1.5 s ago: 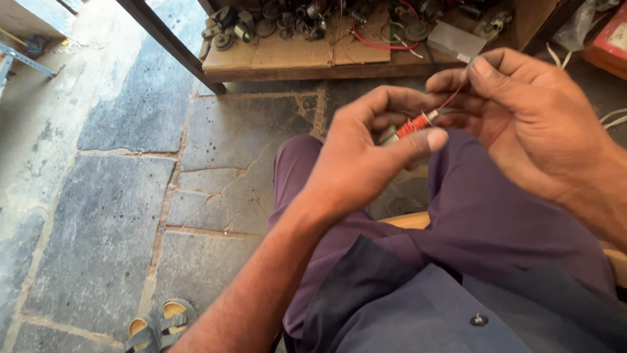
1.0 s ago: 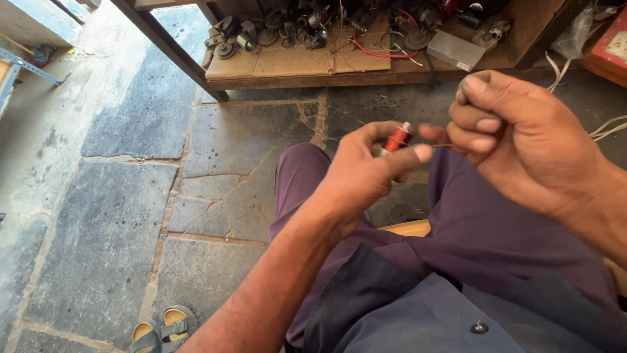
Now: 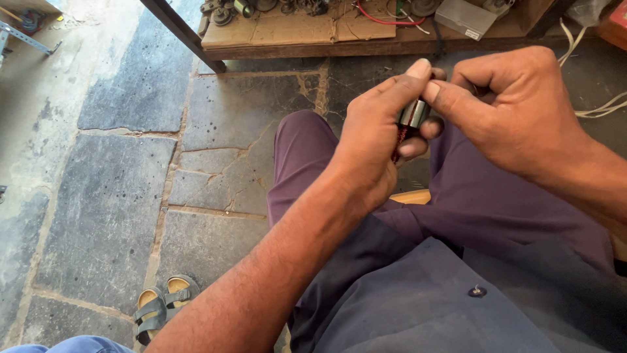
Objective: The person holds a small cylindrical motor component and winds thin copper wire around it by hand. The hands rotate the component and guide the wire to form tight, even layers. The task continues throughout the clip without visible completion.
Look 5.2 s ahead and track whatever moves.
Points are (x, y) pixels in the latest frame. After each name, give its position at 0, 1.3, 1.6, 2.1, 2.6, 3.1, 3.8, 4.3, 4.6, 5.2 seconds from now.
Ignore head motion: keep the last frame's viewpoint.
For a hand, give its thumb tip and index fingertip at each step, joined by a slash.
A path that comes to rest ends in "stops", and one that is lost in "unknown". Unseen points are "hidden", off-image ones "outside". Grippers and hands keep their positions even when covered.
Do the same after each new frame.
small motor armature with copper windings: (413, 114) (383, 89) (391, 96) (384, 91) (387, 103) (372, 96) (383, 82) (368, 81) (384, 84) (380, 87)
thin copper wire: hidden hidden hidden (404, 107) (399, 124) (405, 105) (414, 72) (399, 81) (412, 76) hidden
left hand: (419, 63)/(441, 81) (354, 47)/(405, 42) (371, 46)/(416, 52) (353, 49)/(401, 47) (359, 64)/(404, 63) (347, 59)/(386, 56) (357, 32)/(398, 39) (360, 27)/(391, 34) (364, 36)/(397, 46) (359, 29)/(409, 41)
right hand: (429, 86)/(447, 121) (428, 98)/(447, 123) (427, 95)/(450, 128) (397, 150)/(417, 143) (388, 177)/(416, 160) (408, 133)/(426, 124) (438, 69)/(449, 74) (420, 105)/(420, 68) (430, 78)/(427, 63) (444, 79)/(414, 82)

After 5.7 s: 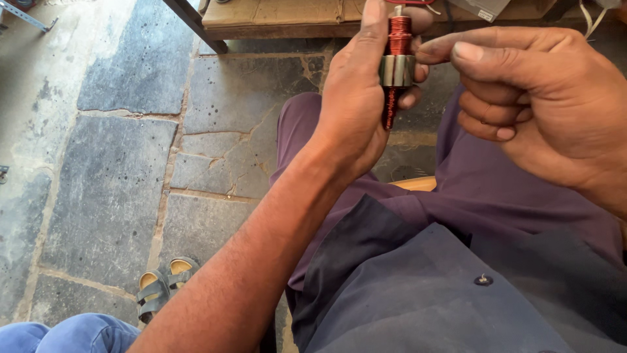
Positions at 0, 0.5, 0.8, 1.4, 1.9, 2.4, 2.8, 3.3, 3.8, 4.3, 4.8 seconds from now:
small motor armature with copper windings: (397, 71) (396, 69) (386, 64) (382, 62) (404, 74) (378, 60) (404, 83) (413, 89) (424, 97) (410, 85) (422, 89)
thin copper wire: hidden hidden (425, 57) (424, 59) (425, 89) (451, 88) (480, 78) (479, 93) (480, 103) (478, 111) (476, 119)
left hand: (372, 11)/(423, 16) (371, 9)/(422, 20) (353, 11)/(400, 18) (351, 12)/(391, 24) (378, 15)/(429, 28) (339, 6)/(392, 8) (365, 31)/(414, 28) (373, 40)/(426, 38) (380, 47)/(426, 53) (367, 31)/(410, 39) (397, 28)/(435, 46)
right hand: (468, 52)/(428, 62) (468, 57)/(429, 62) (463, 64)/(424, 62) (454, 79)/(418, 68) (400, 151)/(383, 150) (423, 101)/(415, 61) (426, 102)/(433, 70) (442, 104)/(455, 92) (450, 107)/(456, 103) (436, 107)/(442, 100) (446, 69)/(430, 91)

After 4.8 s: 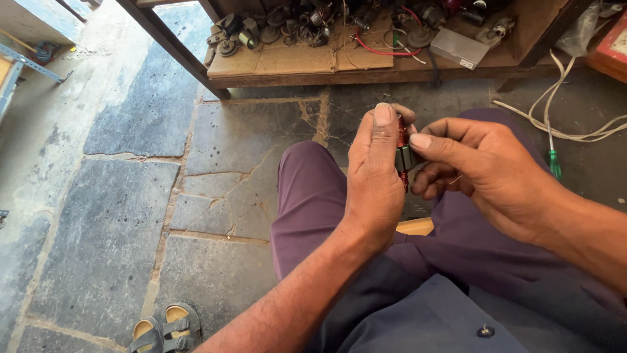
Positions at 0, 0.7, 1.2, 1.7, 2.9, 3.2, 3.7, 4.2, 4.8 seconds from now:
small motor armature with copper windings: (404, 157) (400, 155) (396, 152) (408, 159) (405, 148) (402, 128) (421, 129) (394, 122) (405, 148)
thin copper wire: (454, 180) (449, 161) (446, 147) (457, 158) (454, 146) hidden hidden hidden hidden
left hand: (379, 109)/(414, 121) (369, 110)/(408, 121) (362, 110)/(402, 118) (382, 115)/(415, 122) (403, 116)/(415, 102) (417, 123)/(424, 116) (437, 126)/(435, 109) (405, 106)/(416, 99) (391, 107)/(411, 101)
right hand: (424, 138)/(412, 154) (427, 149)/(417, 151) (421, 156)/(413, 146) (425, 165)/(432, 153) (427, 150)/(426, 143) (433, 149)/(429, 149) (440, 150)/(422, 171) (422, 166)/(427, 137) (420, 163)/(425, 148)

